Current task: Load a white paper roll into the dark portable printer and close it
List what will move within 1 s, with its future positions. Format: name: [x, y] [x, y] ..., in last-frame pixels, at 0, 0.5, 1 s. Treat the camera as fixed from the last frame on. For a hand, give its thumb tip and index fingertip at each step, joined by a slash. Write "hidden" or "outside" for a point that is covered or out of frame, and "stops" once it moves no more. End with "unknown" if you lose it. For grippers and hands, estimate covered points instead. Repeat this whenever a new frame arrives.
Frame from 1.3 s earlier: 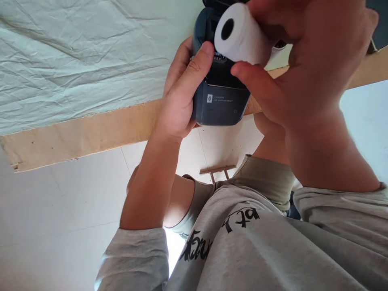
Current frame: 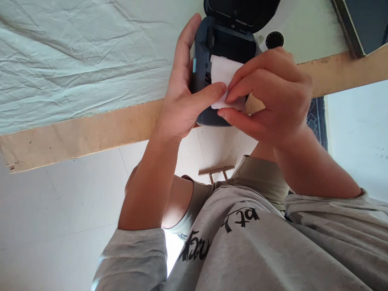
white paper roll: [227, 75] [229, 80] [226, 106]
left hand: [215, 79]/[225, 13] [223, 100]/[218, 18] [224, 63]/[228, 39]
right hand: [228, 110]/[235, 102] [285, 53]/outside [242, 85]/[264, 53]

